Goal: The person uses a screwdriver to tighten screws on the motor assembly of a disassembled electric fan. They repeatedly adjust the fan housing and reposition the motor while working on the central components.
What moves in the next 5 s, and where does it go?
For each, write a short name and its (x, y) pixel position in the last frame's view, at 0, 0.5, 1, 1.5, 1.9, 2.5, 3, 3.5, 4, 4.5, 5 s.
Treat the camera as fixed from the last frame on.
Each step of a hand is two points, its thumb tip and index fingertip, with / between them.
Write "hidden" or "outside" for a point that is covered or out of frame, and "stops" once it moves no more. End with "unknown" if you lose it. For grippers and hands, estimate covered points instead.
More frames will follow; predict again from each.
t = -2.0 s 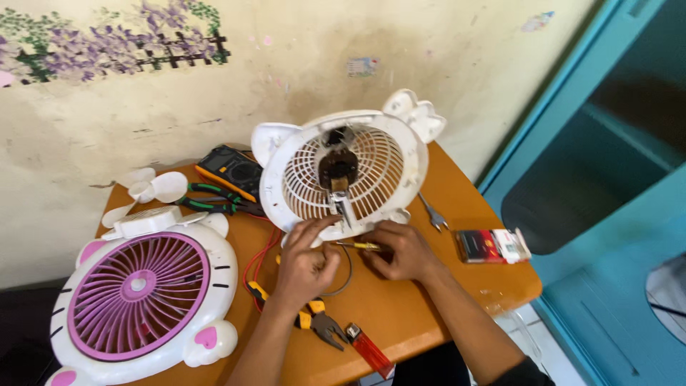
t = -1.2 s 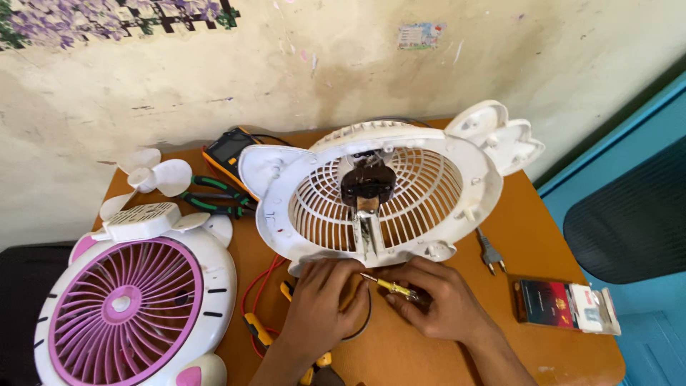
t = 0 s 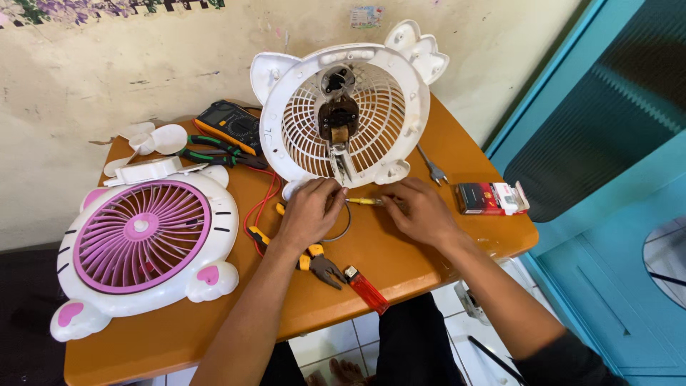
white fan housing with motor: (340, 120) (340, 120) (340, 120) (340, 120) (340, 120) (340, 120) (340, 120) (344, 117) (327, 114) (351, 143) (348, 150)
small metal screw: hidden hidden (515, 298) hidden hidden hidden (425, 220) (394, 161) (409, 185) (388, 155) (403, 124)
left hand: (345, 191)/(339, 192) (395, 233)/(392, 227) (493, 304)/(497, 302) (496, 308)/(493, 304) (499, 294)/(502, 289) (498, 294)/(510, 277) (342, 182)/(330, 156) (288, 139)/(277, 122) (271, 138)/(267, 122) (277, 149)/(284, 141) (270, 152)/(276, 141)
right hand: (385, 201)/(381, 193) (489, 252)/(491, 246) (534, 304)/(523, 297) (524, 309)/(517, 304) (518, 294)/(514, 287) (510, 287)/(516, 276) (441, 221)/(440, 217) (393, 160)/(396, 159) (413, 186)/(423, 177) (397, 159)/(400, 149) (407, 129)/(410, 124)

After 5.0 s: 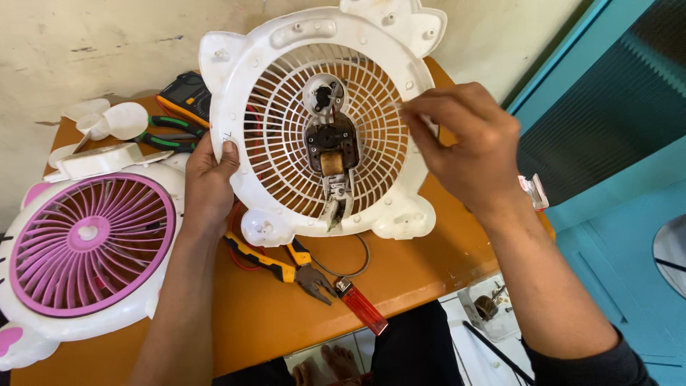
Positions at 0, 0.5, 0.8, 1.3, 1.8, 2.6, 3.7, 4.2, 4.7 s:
white fan housing with motor: (330, 134) (335, 138) (331, 137) (334, 135) (334, 136) (340, 127) (319, 151) (330, 156) (333, 159)
small metal screw: (397, 105) (359, 147) (356, 146) (357, 148) hidden hidden hidden hidden hidden
red lighter: (360, 306) (360, 306) (360, 306) (360, 306) (360, 306) (360, 306) (366, 311) (359, 337) hidden
left hand: (233, 138)/(242, 123) (238, 147)/(241, 142) (238, 152)/(241, 145) (242, 158)/(243, 142) (243, 160)/(245, 146) (255, 155)/(249, 138) (227, 154)/(237, 143) (244, 157)/(253, 151) (250, 158)/(247, 154)
right hand: (403, 112)/(406, 106) (367, 155)/(364, 145) (366, 158)/(365, 151) (364, 158)/(363, 149) (365, 151)/(369, 144) (371, 135)/(376, 114) (423, 175)/(426, 166) (386, 141)/(378, 138) (402, 152)/(382, 148)

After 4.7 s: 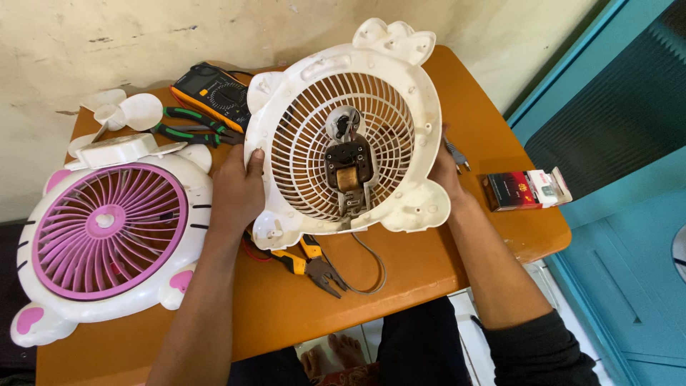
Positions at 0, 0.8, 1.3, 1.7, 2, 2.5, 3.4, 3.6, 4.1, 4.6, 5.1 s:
yellow tester screwdriver: hidden (490, 166) (368, 103) (365, 114) (367, 122) (364, 130) (370, 127) (371, 128) (373, 129) (367, 129) (366, 131)
left hand: (262, 149)/(259, 146) (293, 204)/(321, 156) (349, 183)/(368, 155) (354, 171)/(365, 157) (352, 170)/(362, 157) (365, 166)/(357, 155) (361, 162)/(357, 157) (359, 163)/(358, 156) (355, 165)/(360, 157) (353, 166)/(363, 163) (354, 169)/(360, 155)
right hand: (415, 146)/(394, 141) (474, 144)/(466, 125) (376, 91)/(370, 58) (374, 105)/(359, 82) (374, 110)/(359, 90) (367, 132)/(357, 97) (506, 285)/(512, 244) (498, 266)/(509, 238) (397, 122)/(386, 68) (366, 120)/(376, 98) (365, 122)/(372, 101)

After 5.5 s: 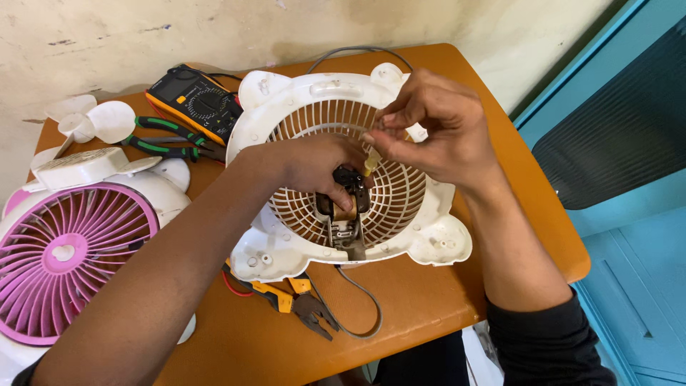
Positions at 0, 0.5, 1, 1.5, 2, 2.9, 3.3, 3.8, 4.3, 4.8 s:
white fan housing with motor: (342, 175) (344, 176) (345, 176) (344, 174) (345, 172) (341, 178) (335, 177) (342, 180) (363, 160) (361, 180)
yellow tester screwdriver: (373, 158) (368, 161) (363, 158) (365, 157) (371, 155) hidden hidden hidden (402, 194) (398, 201)
left hand: (347, 213)/(364, 180) (350, 209)/(364, 170) (348, 207)/(351, 172) (346, 206)/(355, 174) (347, 208)/(365, 180) (345, 212)/(363, 182) (334, 167)/(345, 127) (271, 172)/(276, 139) (271, 176)/(269, 140) (285, 170)/(190, 27)
right hand: (376, 135)/(400, 129) (363, 148)/(386, 134) (371, 146)/(381, 138) (367, 143)/(387, 130) (381, 146)/(391, 129) (366, 184)/(377, 168) (373, 179)/(382, 158) (385, 178)/(375, 171) (428, 235)/(417, 214) (403, 228)/(407, 210)

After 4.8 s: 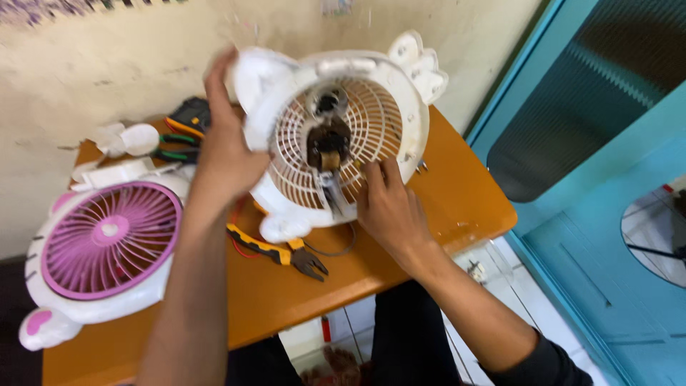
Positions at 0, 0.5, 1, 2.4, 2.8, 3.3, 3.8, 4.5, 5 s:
white fan housing with motor: (332, 145) (326, 138) (319, 134) (313, 130) (311, 131) (308, 129) stops
yellow tester screwdriver: (361, 169) (358, 173) (348, 156) (347, 150) stops
left hand: (280, 144)/(228, 49) (237, 138)/(257, 52) (271, 83)/(306, 40) (311, 66)/(297, 58) (313, 66)/(295, 59) (310, 65)/(294, 59) (309, 64)/(294, 57) (305, 59)/(289, 50) (304, 64)/(292, 55)
right hand: (367, 190)/(368, 175) (360, 184)/(359, 166) (357, 173)/(354, 157) (344, 139)/(340, 159) (353, 160)/(355, 150) (344, 154)/(348, 148) (339, 151)/(354, 144) (342, 157)/(355, 149) (341, 143)/(348, 149)

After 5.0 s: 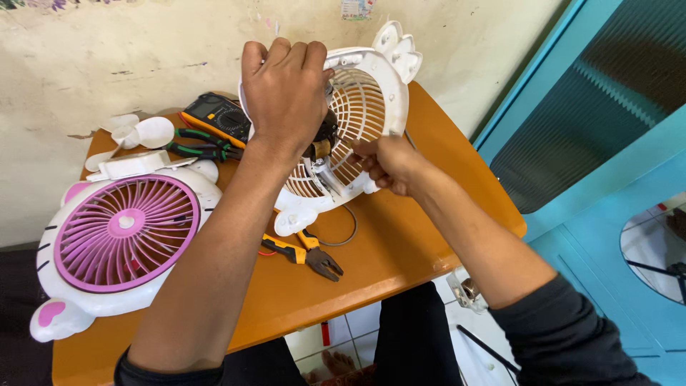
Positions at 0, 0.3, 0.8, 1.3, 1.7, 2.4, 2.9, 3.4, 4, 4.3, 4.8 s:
right hand: (354, 147)/(360, 154) (368, 159)/(368, 157) (352, 156)/(359, 158) (355, 145)/(356, 156) (367, 158)/(366, 155) (365, 155)/(367, 147) (351, 144)/(351, 158) (352, 154)/(355, 157) (360, 167)/(358, 155) (355, 143)/(356, 147) (359, 163)/(365, 160)

